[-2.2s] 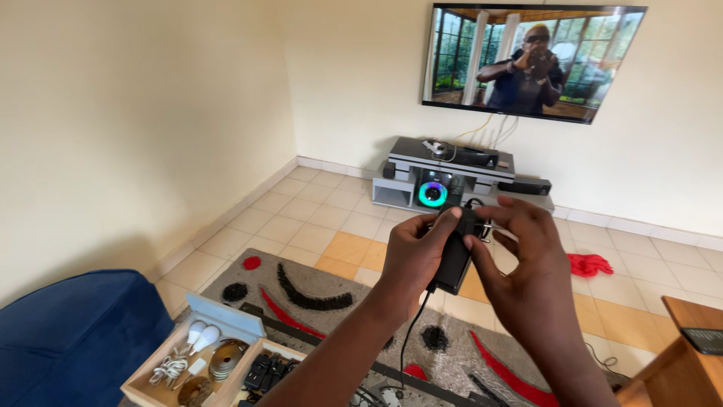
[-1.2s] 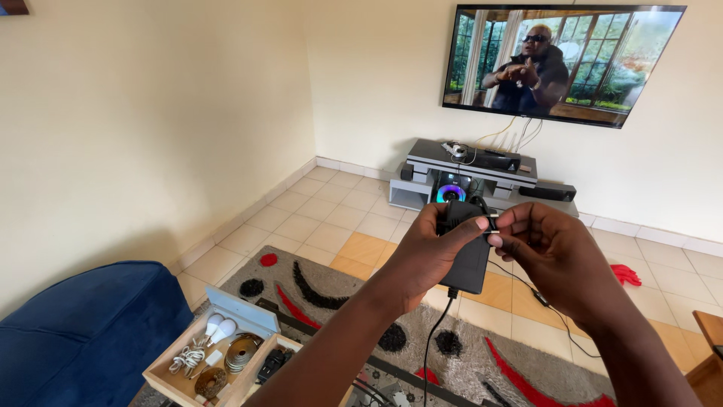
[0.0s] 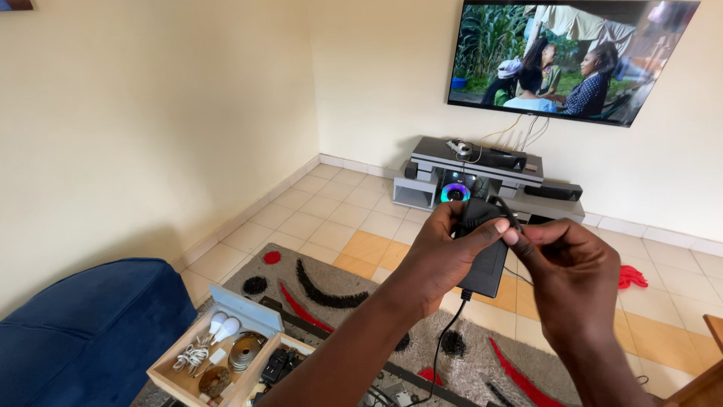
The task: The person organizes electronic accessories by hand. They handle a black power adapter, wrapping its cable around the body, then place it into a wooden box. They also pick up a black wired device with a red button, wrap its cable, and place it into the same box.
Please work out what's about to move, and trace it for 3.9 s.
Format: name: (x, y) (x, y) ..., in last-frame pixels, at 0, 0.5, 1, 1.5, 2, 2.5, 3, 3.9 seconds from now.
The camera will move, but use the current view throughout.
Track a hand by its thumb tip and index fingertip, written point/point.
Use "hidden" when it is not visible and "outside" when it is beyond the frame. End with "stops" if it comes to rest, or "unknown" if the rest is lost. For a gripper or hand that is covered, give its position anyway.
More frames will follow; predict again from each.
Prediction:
black power adapter with cable: (483, 251) (471, 233) (482, 220) (503, 222) (510, 223) (509, 202) (495, 234) (491, 200)
left hand: (504, 222)/(481, 213) (498, 212)/(465, 193) (515, 207)/(497, 169) (522, 197)/(510, 168) (530, 208)/(516, 171) (500, 181)/(495, 158) (475, 217)/(472, 199) (499, 220)/(487, 173)
right hand: (514, 238)/(521, 238) (518, 220)/(532, 201) (510, 220)/(523, 208) (518, 215)/(537, 202) (541, 218)/(550, 212) (539, 241)/(524, 254) (569, 247)/(565, 234) (485, 289)/(475, 284)

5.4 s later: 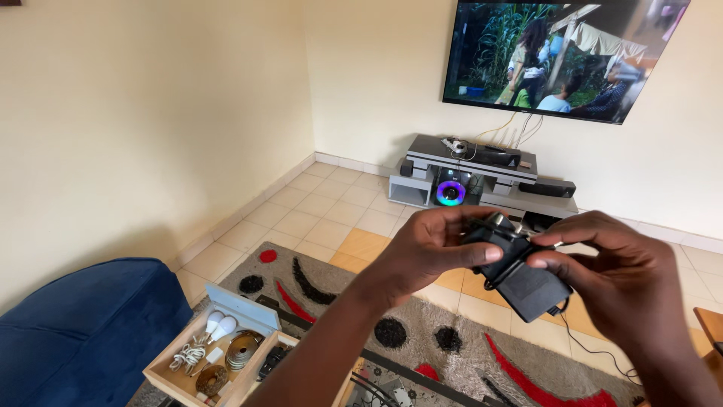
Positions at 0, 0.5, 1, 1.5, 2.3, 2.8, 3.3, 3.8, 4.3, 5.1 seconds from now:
black power adapter with cable: (517, 269) (468, 278) (477, 289) (485, 287) (491, 278) (482, 272) (494, 282) (494, 283) (490, 277) (490, 274)
left hand: (494, 252)/(497, 218) (457, 235)/(476, 250) (480, 251)/(482, 266) (494, 246)/(490, 263) (490, 233)/(496, 253) (485, 230)/(487, 250) (500, 236)/(508, 260) (496, 235)/(503, 258) (495, 233)/(491, 256) (496, 230)/(498, 250)
right hand: (539, 261)/(538, 241) (504, 270)/(494, 254) (496, 297)/(500, 274) (505, 285)/(509, 274) (520, 270)/(526, 259) (506, 286)/(518, 274) (533, 274)/(540, 254) (519, 279)/(524, 262) (518, 274)/(518, 271) (508, 285)/(519, 266)

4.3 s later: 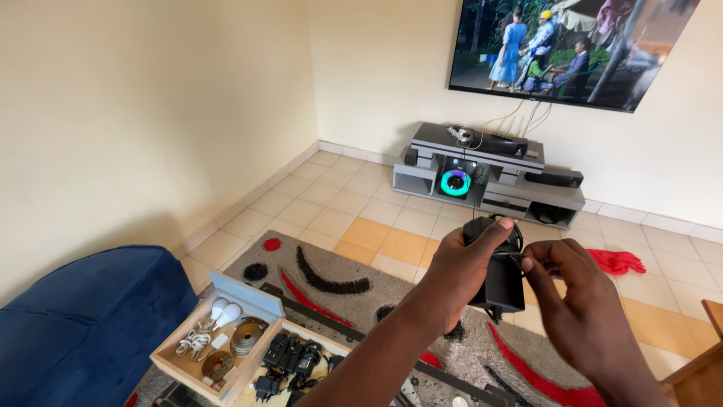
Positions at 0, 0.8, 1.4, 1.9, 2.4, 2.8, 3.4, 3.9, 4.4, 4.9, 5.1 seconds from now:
black power adapter with cable: (499, 267) (499, 264) (470, 245) (453, 230) (430, 216) (432, 230) (412, 224) (409, 229) (413, 236) (421, 235) (422, 231)
left hand: (505, 222)/(500, 246) (506, 219)/(507, 240) (492, 218)/(478, 239) (461, 197)/(465, 220) (429, 177)/(451, 203) (434, 193)/(441, 213) (411, 187)/(415, 204) (410, 195)/(418, 216) (413, 197)/(430, 223) (414, 194)/(432, 224) (415, 190)/(432, 215)
right hand: (528, 264)/(528, 261) (518, 275)/(530, 256) (506, 256)/(516, 250) (494, 213)/(496, 201) (455, 210)/(465, 191) (453, 222)/(464, 205) (435, 232)/(437, 222) (427, 228)/(425, 215) (427, 228)/(428, 208) (444, 243)/(447, 235) (445, 241)/(448, 229)

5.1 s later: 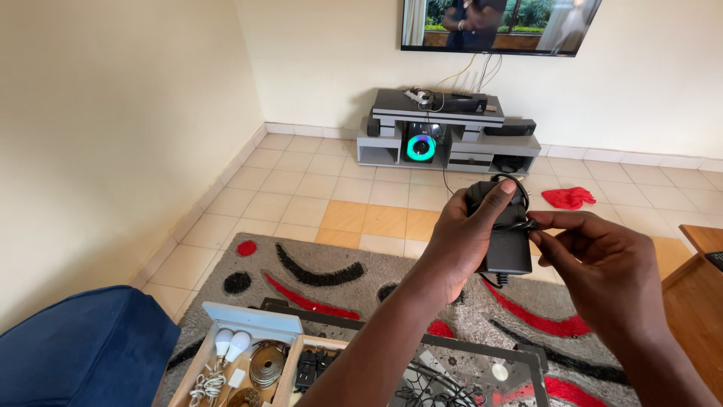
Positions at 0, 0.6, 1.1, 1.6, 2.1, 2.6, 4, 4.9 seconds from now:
black power adapter with cable: (505, 228) (520, 234) (523, 234) (510, 231) (501, 238) (513, 245) (502, 237) (490, 274)
left hand: (506, 186)/(500, 206) (515, 187)/(518, 207) (517, 184)/(521, 206) (524, 197)/(499, 199) (520, 202)/(494, 202) (532, 202)/(507, 217) (504, 197)/(486, 187) (459, 226)/(440, 205)
right hand: (539, 237)/(535, 221) (553, 234)/(550, 224) (565, 234)/(540, 240) (539, 240)/(541, 226) (533, 243)/(536, 221) (546, 236)/(541, 226) (531, 241)/(544, 228) (519, 261)/(483, 273)

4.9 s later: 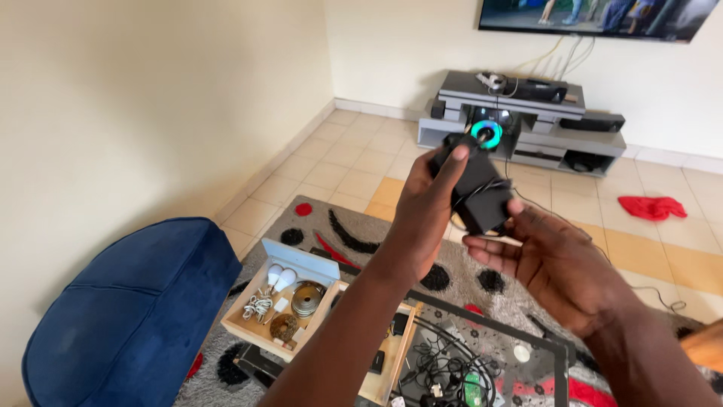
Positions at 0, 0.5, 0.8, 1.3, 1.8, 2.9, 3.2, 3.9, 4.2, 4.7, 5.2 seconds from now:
black power adapter with cable: (477, 187) (410, 248) (380, 304) (366, 353) (367, 352) (375, 357) (374, 357) (364, 351) stops
left hand: (462, 152)/(459, 149) (381, 234)/(383, 234) (356, 297)/(357, 295) (348, 341)/(350, 340) (353, 346)/(352, 347) (369, 350)/(358, 355) (366, 343)/(353, 355) (398, 314)/(396, 312) (424, 325)/(421, 323) outside/(406, 405) (419, 382)/(425, 353)
right hand: (516, 197)/(488, 209) (446, 245)/(435, 253) (405, 299)/(399, 306) (381, 353)/(382, 352) (382, 361)/(384, 343) (400, 359)/(395, 322) (399, 349)/(399, 317) (444, 324)/(445, 302) (472, 344)/(476, 323) (473, 351)/(475, 333) (468, 342)/(471, 332)

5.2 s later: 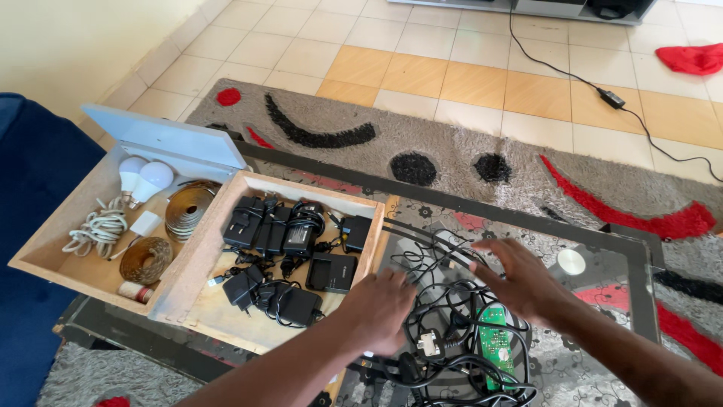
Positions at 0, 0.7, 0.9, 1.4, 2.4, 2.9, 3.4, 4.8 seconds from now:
green circuit board with silver plate: (495, 345) (495, 345) (495, 345) (489, 344) (509, 244) (339, 139) (237, 152) (218, 271)
tangle of black cables: (452, 330) (452, 330) (441, 321) (446, 325) (403, 270) (403, 270) (403, 270) hidden
left hand: (389, 339)/(399, 290) (462, 280)/(444, 250) (458, 362)/(456, 329) (473, 353)/(423, 351) (494, 233)/(479, 234) (330, 172)/(346, 115) (253, 166)/(266, 156) (241, 286)/(236, 298)
right hand: (472, 268)/(474, 250) (586, 201)/(511, 214) (523, 244)/(494, 258) (470, 345)/(508, 317) (510, 266)/(515, 235) (399, 148)/(397, 156) (313, 138)/(323, 138) (262, 253)/(265, 233)

